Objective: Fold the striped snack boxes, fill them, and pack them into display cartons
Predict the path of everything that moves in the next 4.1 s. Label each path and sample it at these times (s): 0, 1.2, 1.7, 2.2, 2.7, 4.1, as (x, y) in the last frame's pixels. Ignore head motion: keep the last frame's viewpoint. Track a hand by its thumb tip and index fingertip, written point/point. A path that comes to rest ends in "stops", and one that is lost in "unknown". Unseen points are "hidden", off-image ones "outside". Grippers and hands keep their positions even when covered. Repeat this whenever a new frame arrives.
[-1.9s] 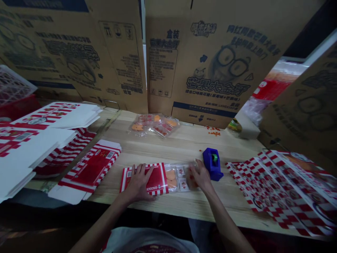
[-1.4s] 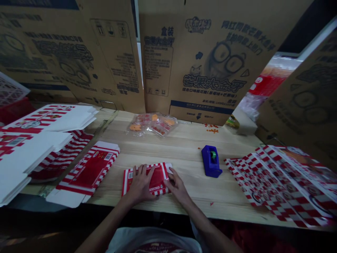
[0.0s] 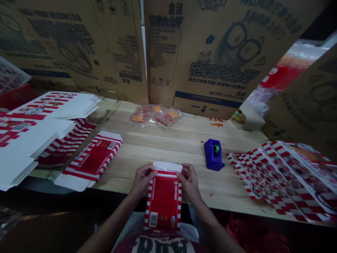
red-and-white striped snack box: (164, 199) (161, 200) (166, 201) (171, 201) (173, 203) (176, 210)
left hand: (157, 172)/(155, 173) (155, 169)/(156, 173) (160, 171)/(161, 176) (163, 172)/(162, 173) (164, 173)/(164, 174) (175, 181)/(175, 181)
right hand: (177, 172)/(180, 169) (174, 172)/(173, 174) (184, 171)/(183, 171) (221, 160)/(219, 162) (223, 169)/(220, 170) (177, 181)/(176, 180)

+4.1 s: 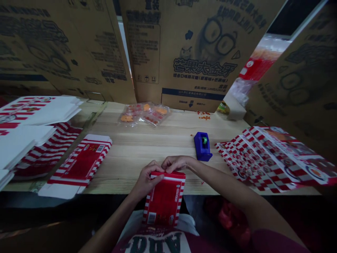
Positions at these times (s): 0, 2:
red-and-white striped snack box: (164, 199) (294, 133)
red-and-white striped snack box: (82, 163) (86, 157)
left hand: (165, 174)/(165, 174) (102, 160)/(82, 140)
right hand: (167, 174)/(168, 173) (220, 150)/(220, 145)

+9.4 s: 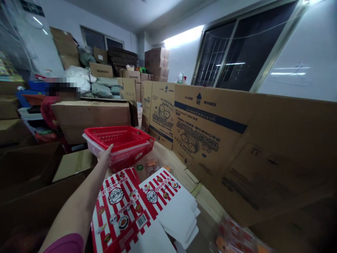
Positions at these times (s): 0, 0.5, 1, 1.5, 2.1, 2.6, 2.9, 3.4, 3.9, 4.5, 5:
nested red and white plastic baskets: hidden (112, 141) (140, 147) stops

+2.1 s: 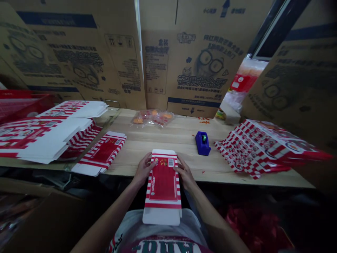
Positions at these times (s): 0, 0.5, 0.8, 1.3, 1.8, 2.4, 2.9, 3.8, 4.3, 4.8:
red-and-white striped snack box: (163, 184) (170, 190) (167, 190) (165, 194) (165, 189) (168, 183) (166, 184) (167, 184) (159, 174) (151, 178)
left hand: (158, 161)/(154, 152) (161, 169)/(161, 159) (159, 160)/(156, 161) (157, 165)/(155, 164) (159, 164)/(157, 167) (161, 160)/(160, 164) (161, 162)/(162, 163) (163, 161)/(164, 161) (164, 152)/(163, 154) (166, 157)/(166, 158)
right hand: (174, 166)/(176, 154) (183, 163)/(180, 163) (179, 163)/(179, 162) (176, 167)/(176, 163) (175, 163)/(175, 166) (177, 161)/(178, 164) (178, 161)/(178, 162) unknown

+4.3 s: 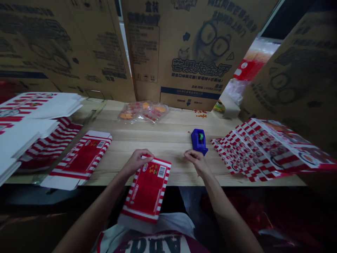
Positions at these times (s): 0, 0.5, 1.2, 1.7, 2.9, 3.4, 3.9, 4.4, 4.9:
red-and-white striped snack box: (147, 188) (138, 193) (136, 167) hidden (135, 167) (136, 167) (140, 168) (147, 179) (153, 197)
clear snack packet: (155, 112) (155, 112) (155, 112) (156, 114) (171, 161) (171, 162) hidden hidden hidden
left hand: (153, 159)/(153, 161) (156, 165)/(157, 166) (126, 144)/(127, 145) unknown
right hand: (185, 155)/(186, 157) (158, 169)/(163, 170) (148, 136)/(150, 139) (165, 107)/(165, 109) (161, 158)/(153, 154) (182, 152)/(184, 147) (156, 160)/(156, 153) (161, 161)/(166, 157) (163, 172)/(161, 170)

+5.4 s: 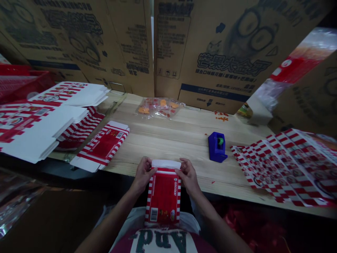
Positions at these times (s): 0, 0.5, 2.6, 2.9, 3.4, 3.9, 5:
red-and-white striped snack box: (164, 196) (163, 197) (166, 196) (168, 198) (168, 198) (170, 196) (233, 141)
left hand: (157, 168)/(154, 164) (157, 168)/(159, 171) (165, 169)/(164, 172) (168, 170)/(168, 172) (170, 171)/(169, 173) (171, 174)/(168, 170) unknown
right hand: (176, 169)/(178, 164) (173, 170)/(173, 171) unknown

